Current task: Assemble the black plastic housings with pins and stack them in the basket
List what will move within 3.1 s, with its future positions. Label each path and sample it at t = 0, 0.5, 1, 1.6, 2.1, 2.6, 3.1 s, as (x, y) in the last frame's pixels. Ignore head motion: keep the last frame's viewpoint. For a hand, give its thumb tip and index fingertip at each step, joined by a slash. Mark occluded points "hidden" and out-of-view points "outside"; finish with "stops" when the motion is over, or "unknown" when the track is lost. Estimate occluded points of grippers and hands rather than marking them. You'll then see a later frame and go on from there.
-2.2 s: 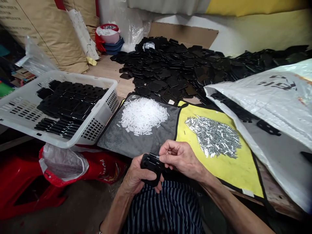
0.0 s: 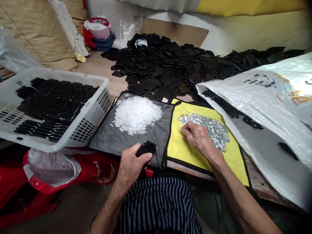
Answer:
black plastic housing: (146, 150) (155, 147) (155, 146) (151, 145) (146, 151) (143, 155) (136, 156)
small metal pin: hidden (162, 141) (158, 142) (155, 142) hidden hidden hidden
small metal pin: hidden hidden hidden hidden hidden (159, 145) (145, 143)
left hand: (151, 153)/(148, 157) (149, 148)/(151, 151) (148, 149)/(152, 150) (148, 146)/(148, 149) (152, 150)/(142, 132) (148, 152)/(141, 137) (139, 152)/(134, 139)

